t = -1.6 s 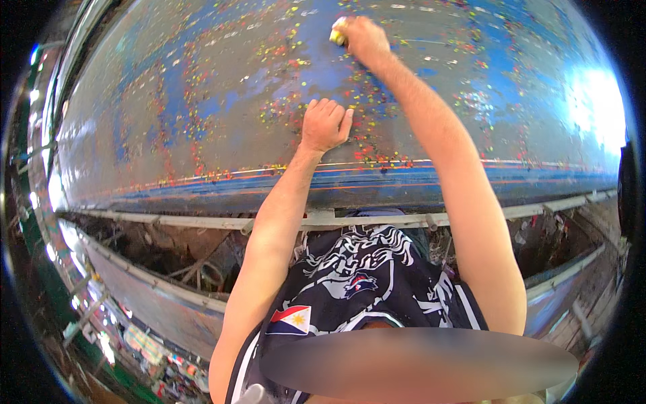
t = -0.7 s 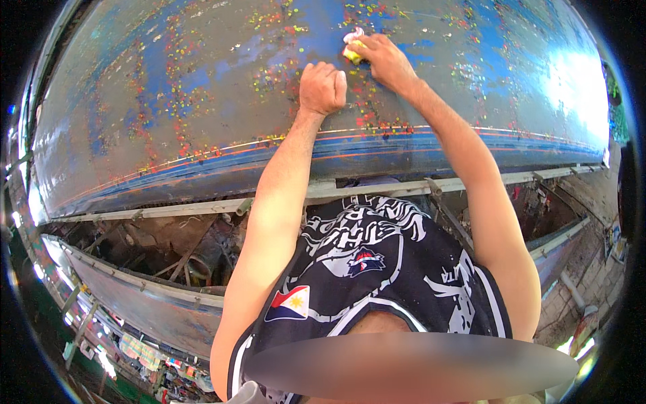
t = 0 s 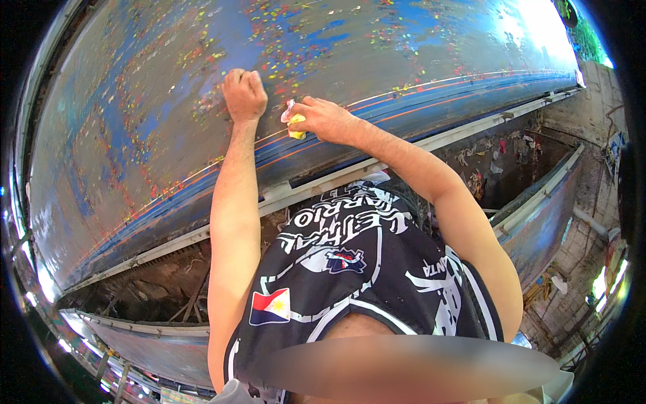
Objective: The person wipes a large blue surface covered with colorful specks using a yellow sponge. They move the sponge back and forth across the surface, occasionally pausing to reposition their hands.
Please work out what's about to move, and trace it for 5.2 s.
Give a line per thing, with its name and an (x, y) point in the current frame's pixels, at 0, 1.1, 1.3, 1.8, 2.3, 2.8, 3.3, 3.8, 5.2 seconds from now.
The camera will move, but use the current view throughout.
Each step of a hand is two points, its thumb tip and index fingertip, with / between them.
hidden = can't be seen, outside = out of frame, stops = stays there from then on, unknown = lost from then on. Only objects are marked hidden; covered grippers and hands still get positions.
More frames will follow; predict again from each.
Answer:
yellow sponge: (297, 126) outside outside (225, 22) (369, 1) (406, 100) (312, 139) (434, 76) (423, 41)
white and pink cloth scrap: (288, 111) outside outside (223, 7) outside (407, 81) (295, 121) (432, 63) (417, 27)
left hand: (256, 74)/(254, 79) (251, 82)/(244, 91) (254, 83)/(246, 91) (253, 82)/(246, 91) (253, 74)/(246, 85) (252, 70)/(247, 80) (245, 71)/(240, 80) (227, 60)/(227, 77) (421, 72)/(415, 80)
right hand: (308, 128)/(291, 128) outside outside (235, 24)/(226, 20) (380, 4)/outside (416, 107)/(402, 93) (326, 145)/(313, 138) (440, 78)/(432, 72) (431, 53)/(424, 44)

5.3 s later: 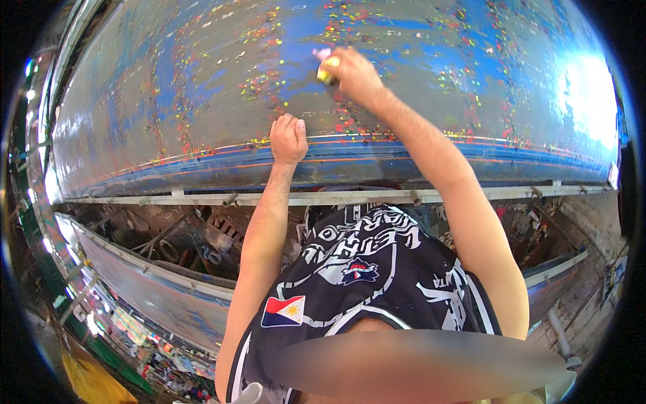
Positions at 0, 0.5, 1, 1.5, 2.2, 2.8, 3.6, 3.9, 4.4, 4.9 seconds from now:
yellow sponge: (327, 71) (338, 98) (349, 127) (457, 141) (415, 54) (459, 89) (371, 53) (333, 44) (441, 68) (491, 145)
white and pink cloth scrap: (322, 54) (331, 85) (339, 117) (464, 130) (412, 37) (460, 76) (368, 40) (328, 32) (449, 56) (501, 135)
left hand: (303, 122)/(301, 129) (308, 120)/(305, 127) (309, 116)/(307, 122) (307, 114)/(304, 122) (310, 103)/(306, 115) (307, 107)/(304, 118) (316, 108)/(312, 118) (315, 103)/(312, 114) (313, 98)/(310, 110) (308, 90)/(305, 107)
right hand: (338, 81)/(324, 71) outside (363, 129)/(342, 125) (464, 147)/(455, 133) (428, 60)/(415, 49) (469, 93)/(456, 80) outside (346, 50)/(325, 38) (451, 75)/(442, 64) (495, 154)/(497, 137)

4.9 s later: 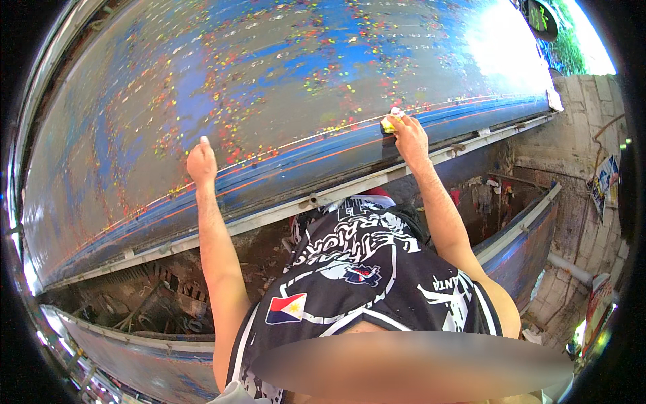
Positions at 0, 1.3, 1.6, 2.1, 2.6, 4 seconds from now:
yellow sponge: (389, 125) hidden (356, 57) (438, 110) (369, 122) hidden
white and pink cloth scrap: (396, 112) hidden (351, 44) (437, 97) (364, 114) hidden
left hand: (205, 137)/(208, 153) (369, 93)/(364, 102) (365, 92)/(359, 100) (364, 87)/(357, 96) (356, 81)/(348, 95) (353, 97)/(350, 107)
right hand: (398, 133)/(391, 115) (335, 0)/(332, 1) (366, 61)/(353, 54) (443, 112)/(432, 105) (380, 126)/(368, 123) outside

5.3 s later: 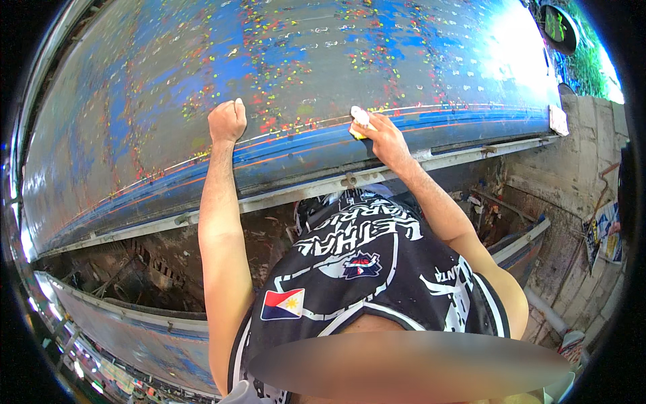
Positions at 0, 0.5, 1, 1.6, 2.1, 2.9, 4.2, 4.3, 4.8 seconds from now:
yellow sponge: (358, 130) (302, 115) (331, 114) (432, 115) (402, 24) (388, 30) (433, 99) (439, 112) (499, 107)
white and pink cloth scrap: (359, 115) (298, 97) (322, 101) (432, 98) (393, 14) (382, 12) (421, 83) (424, 97) (498, 93)
left hand: (240, 100)/(235, 114) (240, 98)/(237, 111) (235, 98)/(228, 112) (339, 66)/(329, 81) (414, 71)/(408, 81) (415, 73)/(408, 83) (414, 65)/(409, 76) (412, 63)/(407, 77) (416, 67)/(409, 78)
right hand: (374, 135)/(354, 123) (311, 122)/(297, 116) (342, 118)/(329, 114) (441, 120)/(433, 110) (410, 28)/(402, 21) (399, 37)/(390, 27) (442, 104)/(429, 96) (448, 115)/(436, 109) (501, 112)/(496, 101)

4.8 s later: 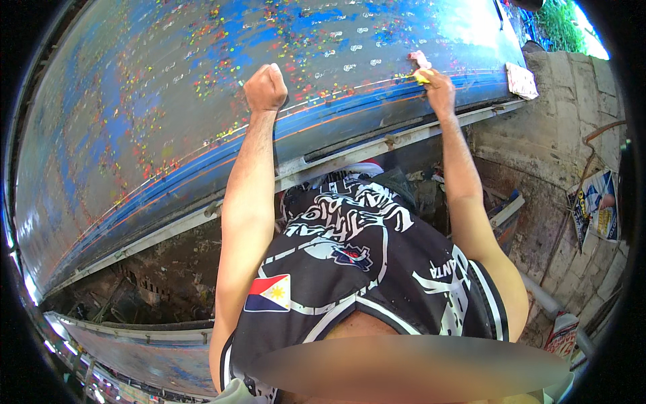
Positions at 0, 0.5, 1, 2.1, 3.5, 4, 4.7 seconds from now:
yellow sponge: (423, 77) (393, 69) outside outside hidden outside outside
white and pink cloth scrap: (419, 60) (380, 55) outside outside outside stops
left hand: (272, 65)/(274, 78) (266, 68)/(267, 80) (263, 72)/(262, 85) (260, 72)/(259, 82) (266, 74)/(266, 83) (271, 71)/(271, 81) (272, 70)/(273, 81)
right hand: (427, 83)/(418, 71) (401, 74)/(389, 65) outside outside outside outside outside

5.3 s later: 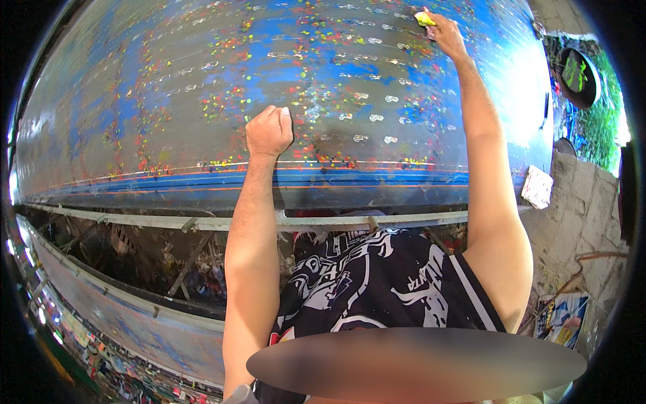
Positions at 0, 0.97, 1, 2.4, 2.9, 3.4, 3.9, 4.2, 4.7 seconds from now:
yellow sponge: (425, 19) (418, 182) (422, 181) (449, 44) (457, 96) (459, 156) (454, 173) (497, 176) (474, 173)
white and pink cloth scrap: (430, 33) (424, 171) (428, 171) hidden hidden hidden (452, 163) (461, 162) (474, 162)
left hand: (285, 110)/(282, 118) (275, 99)/(269, 113) (274, 98)/(269, 113) (447, 126)/(442, 133) (447, 124)/(441, 131) (450, 117)/(440, 125) (448, 113)/(437, 122) (447, 112)/(435, 120) (436, 110)/(422, 116)
right hand: (428, 25)/(425, 10) (426, 193)/(424, 172) (428, 194)/(428, 173) (455, 53)/(451, 39) (451, 44)/(448, 40) (466, 156)/(460, 149) (460, 172)/(454, 168) (501, 179)/(495, 171) (476, 177)/(475, 172)

